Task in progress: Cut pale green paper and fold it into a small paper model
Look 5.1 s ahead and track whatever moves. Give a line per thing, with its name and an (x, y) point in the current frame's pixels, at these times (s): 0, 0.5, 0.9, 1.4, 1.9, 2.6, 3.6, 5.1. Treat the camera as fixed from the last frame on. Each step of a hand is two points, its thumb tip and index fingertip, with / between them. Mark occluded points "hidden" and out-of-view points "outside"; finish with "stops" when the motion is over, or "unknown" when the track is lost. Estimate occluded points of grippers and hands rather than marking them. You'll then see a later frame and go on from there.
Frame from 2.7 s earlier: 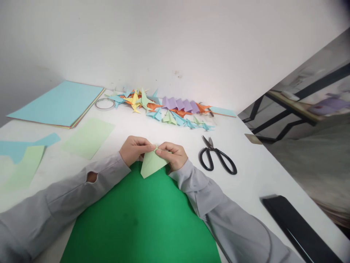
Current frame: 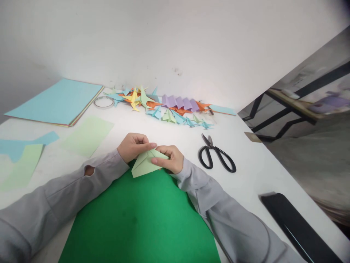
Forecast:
folded pale green paper: (148, 163) (147, 166) (148, 164) (147, 164) (146, 166) (147, 167) (148, 168) (153, 150)
left hand: (158, 145)/(147, 149) (162, 158)/(152, 153) (162, 156)/(152, 152) (161, 151)/(149, 153) (162, 149)/(147, 156) (162, 148)/(148, 156) (161, 148)/(148, 155) (154, 136)/(150, 145)
right hand: (148, 161)/(154, 162) (148, 160)/(152, 164) (149, 157)/(159, 164) (148, 157)/(162, 163) (145, 159)/(159, 167) (146, 159)/(154, 166) (152, 150)/(165, 164) (155, 151)/(158, 155)

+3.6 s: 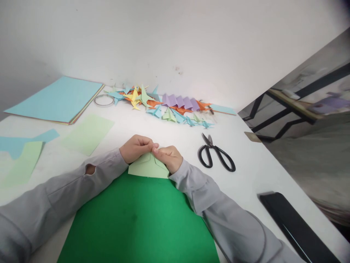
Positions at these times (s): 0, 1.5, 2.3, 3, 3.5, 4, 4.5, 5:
folded pale green paper: (148, 166) (153, 149) (161, 134) (162, 135) (162, 135) (164, 137) stops
left hand: (161, 147)/(148, 153) (154, 134)/(151, 144) (155, 134)/(151, 145) (157, 138)/(153, 147) (157, 141)/(153, 147) (159, 143)/(153, 150) (160, 139)/(152, 147) (159, 142)/(152, 146)
right hand: (152, 148)/(165, 163) (155, 149)/(158, 153) (156, 143)/(159, 145) (157, 143)/(160, 144) (157, 143)/(161, 145) (155, 144)/(159, 143) (157, 143)/(159, 140) (157, 142)/(159, 140)

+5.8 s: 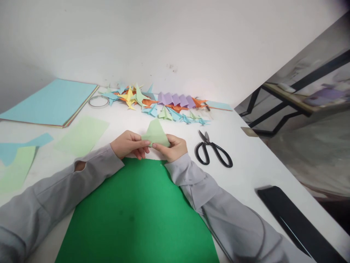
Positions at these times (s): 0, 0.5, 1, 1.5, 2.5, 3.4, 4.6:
left hand: (155, 144)/(148, 152) (157, 149)/(152, 156) (153, 142)/(147, 154) (154, 144)/(147, 155) (155, 145)/(146, 156) (157, 149)/(148, 156) (159, 152)/(150, 156)
right hand: (150, 144)/(155, 142) (150, 147)/(156, 143) (156, 139)/(157, 144) (156, 140)/(156, 143) (153, 140)/(154, 146) stops

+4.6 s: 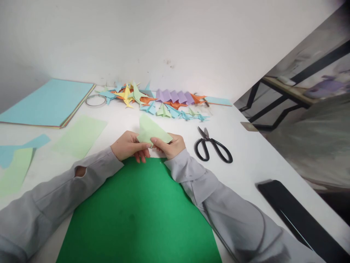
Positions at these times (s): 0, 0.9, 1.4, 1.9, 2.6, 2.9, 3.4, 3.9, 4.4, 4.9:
folded pale green paper: (152, 131) (155, 129) (156, 129) (151, 131) (151, 133) (152, 134) (153, 133) (156, 132) (157, 135) (158, 137)
left hand: (158, 150)/(149, 155) (152, 144)/(144, 149) (151, 143)/(144, 149) (157, 147)/(148, 154) (158, 151)/(149, 155) (157, 152)/(149, 155) (158, 152)/(150, 156) (157, 148)/(151, 154) (158, 154)/(152, 158) (158, 153)/(155, 158)
right hand: (150, 138)/(155, 145) (154, 134)/(157, 144) (154, 134)/(157, 144) (150, 139)/(155, 147) (148, 143)/(156, 149) (148, 144)/(156, 149) (150, 142)/(157, 148) (152, 136)/(158, 152) (148, 143)/(150, 163) (156, 134)/(161, 158)

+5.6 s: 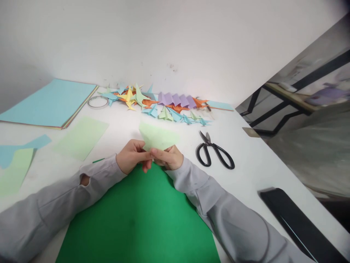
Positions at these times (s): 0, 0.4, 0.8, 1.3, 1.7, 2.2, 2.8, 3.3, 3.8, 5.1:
folded pale green paper: (157, 139) (156, 136) (157, 137) (157, 139) (156, 143) (156, 144) (155, 145) (156, 146) (154, 145) (152, 137)
left hand: (160, 155)/(151, 161) (160, 152)/(153, 159) (162, 154)/(155, 161) (161, 152)/(154, 164) (159, 150)/(154, 164) (156, 145)/(152, 160) (154, 140)/(150, 162) (145, 132)/(147, 155) (162, 159)/(159, 162) (161, 154)/(149, 165)
right hand: (151, 149)/(148, 162) (157, 141)/(165, 163) (155, 142)/(162, 163) (156, 143)/(164, 167) (155, 141)/(154, 159) (155, 142)/(155, 162) (153, 144)/(150, 161) (153, 146)/(151, 157) (153, 144)/(152, 162) (155, 143)/(162, 161)

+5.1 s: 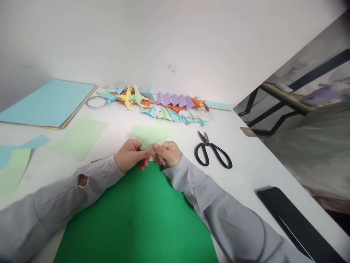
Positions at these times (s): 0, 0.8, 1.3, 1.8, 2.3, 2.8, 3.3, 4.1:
left hand: (159, 154)/(147, 164) (153, 140)/(142, 154) (156, 144)/(145, 152) (154, 143)/(143, 158) (143, 127)/(144, 154) (151, 139)/(146, 156) (158, 157)/(152, 161) (145, 149)/(150, 139)
right hand: (153, 143)/(160, 161) (150, 145)/(158, 162) (146, 150)/(150, 162) (145, 154)/(148, 163) (148, 153)/(151, 162) (147, 153)/(151, 163) (152, 141)/(154, 163) (163, 132)/(156, 155)

